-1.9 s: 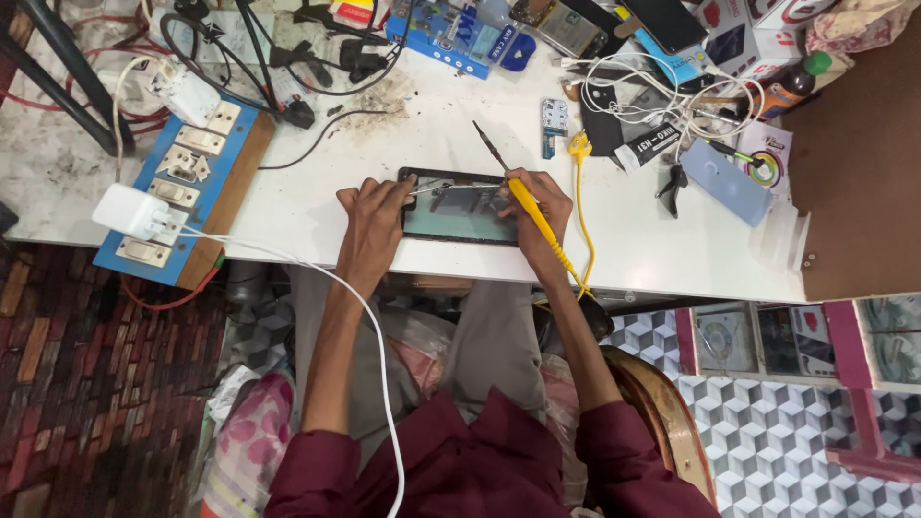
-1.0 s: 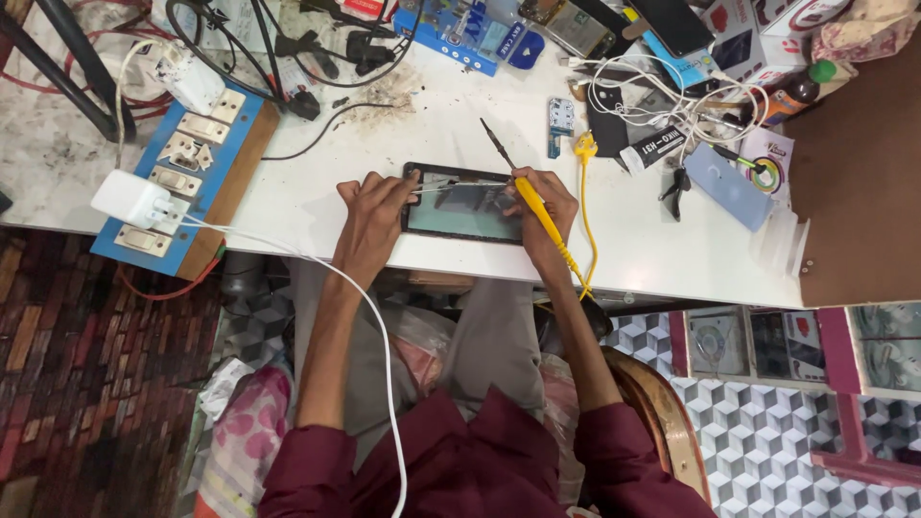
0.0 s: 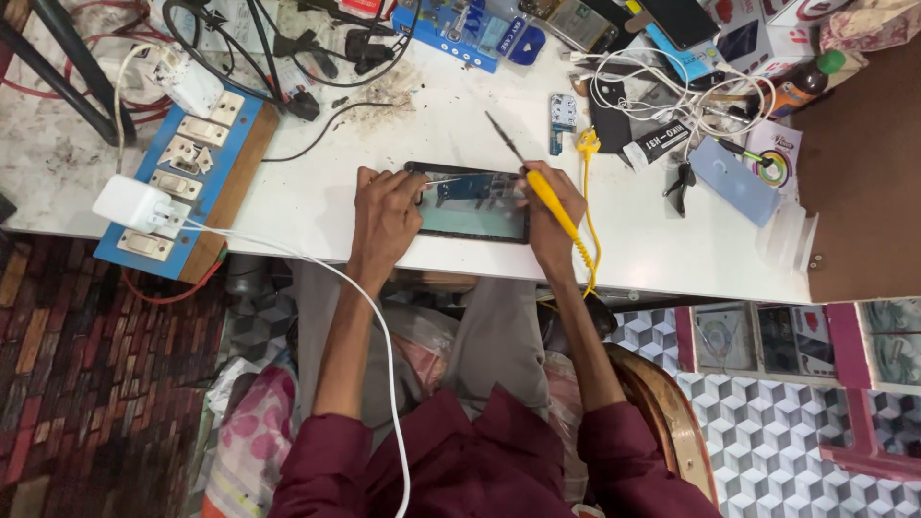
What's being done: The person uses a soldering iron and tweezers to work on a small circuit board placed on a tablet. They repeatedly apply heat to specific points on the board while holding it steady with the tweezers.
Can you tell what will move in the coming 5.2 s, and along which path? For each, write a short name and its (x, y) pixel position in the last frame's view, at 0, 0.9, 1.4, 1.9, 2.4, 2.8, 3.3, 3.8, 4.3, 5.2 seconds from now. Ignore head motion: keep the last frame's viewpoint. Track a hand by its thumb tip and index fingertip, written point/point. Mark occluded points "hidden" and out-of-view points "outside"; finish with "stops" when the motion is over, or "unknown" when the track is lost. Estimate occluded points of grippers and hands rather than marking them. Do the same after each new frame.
yellow soldering iron: (547, 196) (609, 210) (603, 208) (612, 197) (639, 202) (622, 204) (594, 206) (600, 208) (625, 227) (608, 199)
blue circuit board: (476, 189) (475, 193) (474, 195) (471, 190) (473, 199) (471, 204) (468, 207) (468, 212) (465, 212) (476, 200)
left hand: (407, 196)/(424, 184) (403, 200)/(423, 178) (404, 194)/(423, 178) (412, 197)/(420, 170) (411, 204)/(424, 181) (413, 203)/(425, 184) (415, 195)/(425, 187) (423, 200)/(422, 199) (425, 202)/(422, 200) (435, 193)/(432, 189)
right hand: (527, 179)/(528, 161) (608, 206)/(602, 217) (590, 210)/(591, 224) (586, 206)/(590, 224) (602, 205)/(600, 224) (592, 201)/(591, 219) (585, 204)/(585, 221) (584, 203)/(583, 219) (575, 213)/(577, 231) (574, 175)/(614, 177)

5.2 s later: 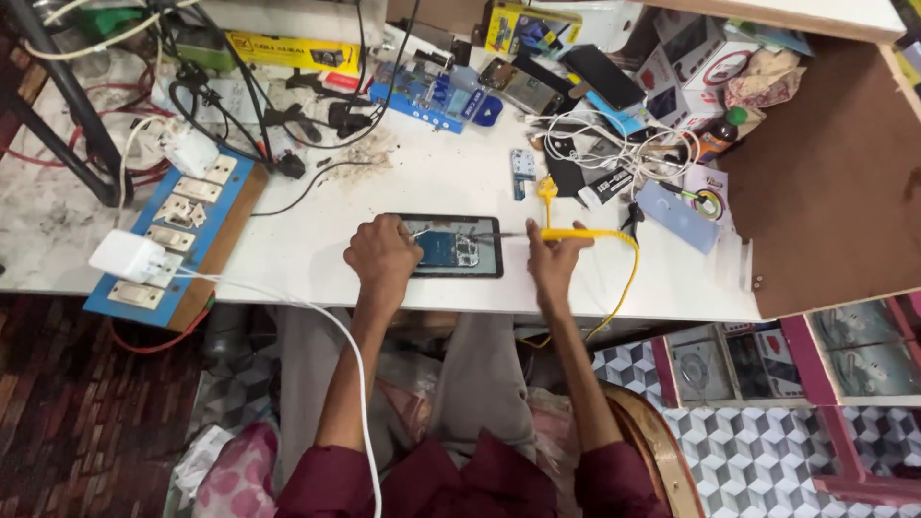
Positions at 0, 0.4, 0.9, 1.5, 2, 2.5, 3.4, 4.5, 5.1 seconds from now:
yellow soldering iron: (555, 235) (529, 243) (529, 243) (529, 243) (545, 261) (687, 175) (578, 221) (559, 233) (567, 243)
right hand: (531, 221)/(565, 220) (552, 262)/(565, 258) (536, 439)/(533, 433) (554, 397)/(586, 362) (564, 284)/(561, 271) (666, 214)/(667, 192) (572, 256)/(550, 224) (553, 246)/(554, 215) (548, 245)/(547, 229)

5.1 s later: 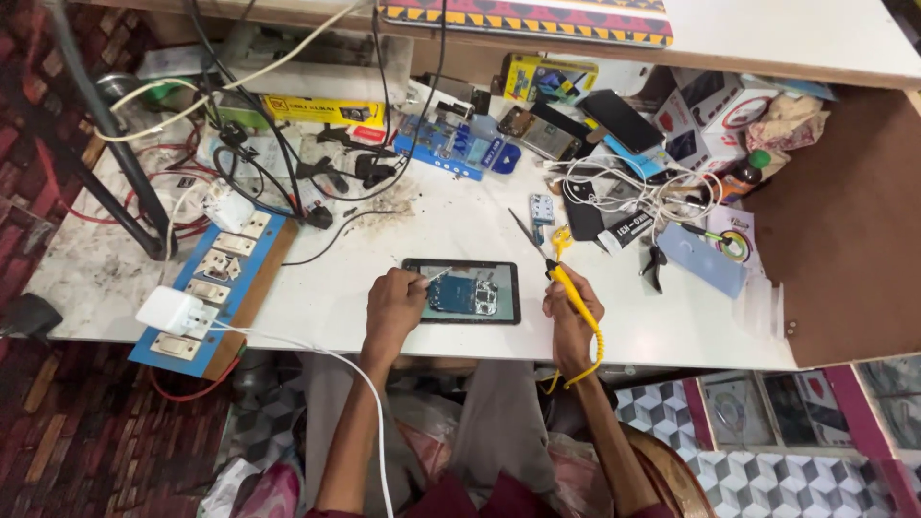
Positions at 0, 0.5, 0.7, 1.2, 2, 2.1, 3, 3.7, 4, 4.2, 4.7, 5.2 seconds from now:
yellow soldering iron: (568, 288) (573, 309) (566, 305) (585, 263) (592, 255) (592, 257) (583, 274) (555, 282) (564, 276) stops
blue circuit board: (463, 295) (460, 290) (456, 292) (454, 292) (452, 292) (452, 292) (451, 292) (450, 281) (455, 283) stops
right hand: (558, 285)/(558, 268) (566, 308)/(562, 299) (559, 312)/(565, 287) (573, 260)/(572, 232) (577, 265)/(600, 236) (571, 268)/(592, 240) (605, 283)/(599, 268) (553, 285)/(562, 270) (558, 275)/(573, 258) (558, 272)/(572, 257) (559, 269)/(581, 253) (557, 272)/(565, 258)

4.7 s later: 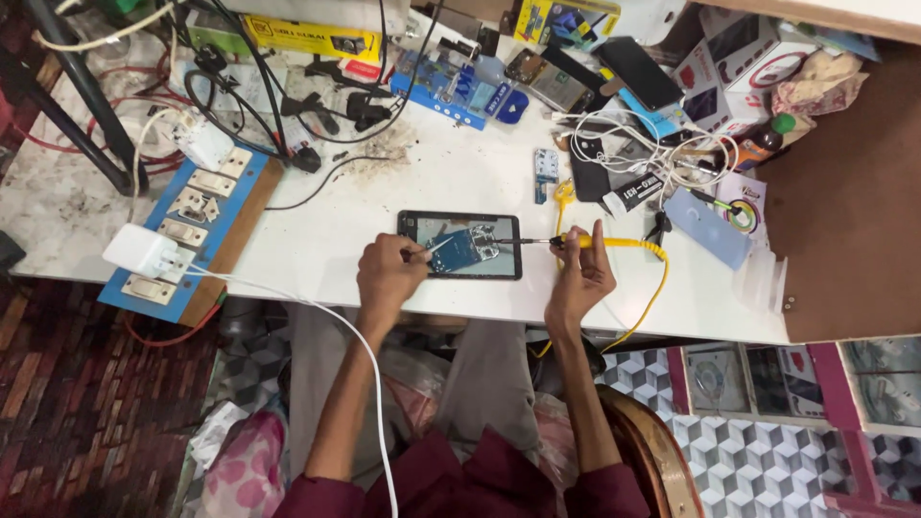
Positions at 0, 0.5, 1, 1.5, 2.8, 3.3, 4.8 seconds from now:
yellow soldering iron: (580, 242) (582, 242) (581, 243) (570, 242) (572, 263) stops
right hand: (572, 236)/(596, 219) (570, 239)/(579, 225) (571, 239)/(574, 233) (558, 237)/(575, 226) (558, 250)/(568, 262) stops

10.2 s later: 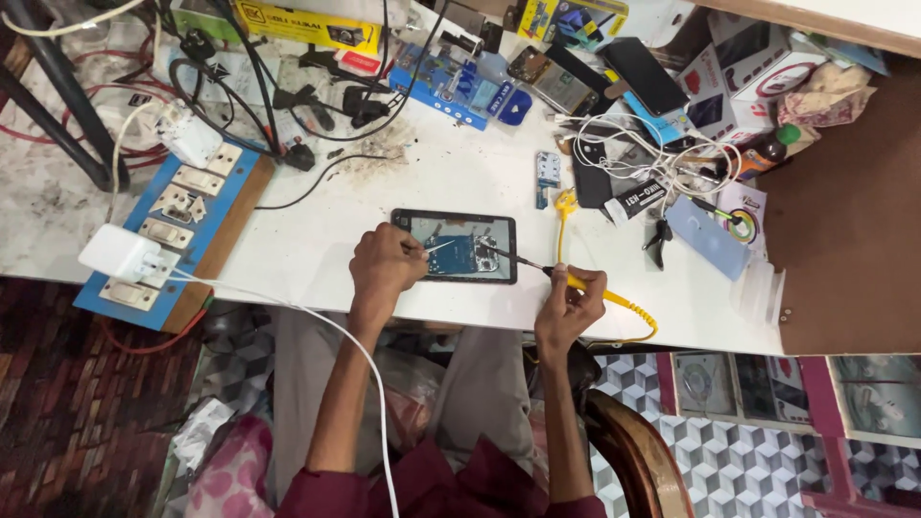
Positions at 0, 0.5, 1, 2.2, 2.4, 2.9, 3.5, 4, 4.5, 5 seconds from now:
left hand: (424, 257)/(421, 253) (424, 254)/(421, 251) (427, 253)/(422, 249) (423, 256)/(421, 251) (424, 255)/(421, 250) (424, 258)/(422, 255) (420, 262)/(418, 255) (431, 255)/(423, 254) (436, 236)/(424, 267) (440, 244)/(424, 249)

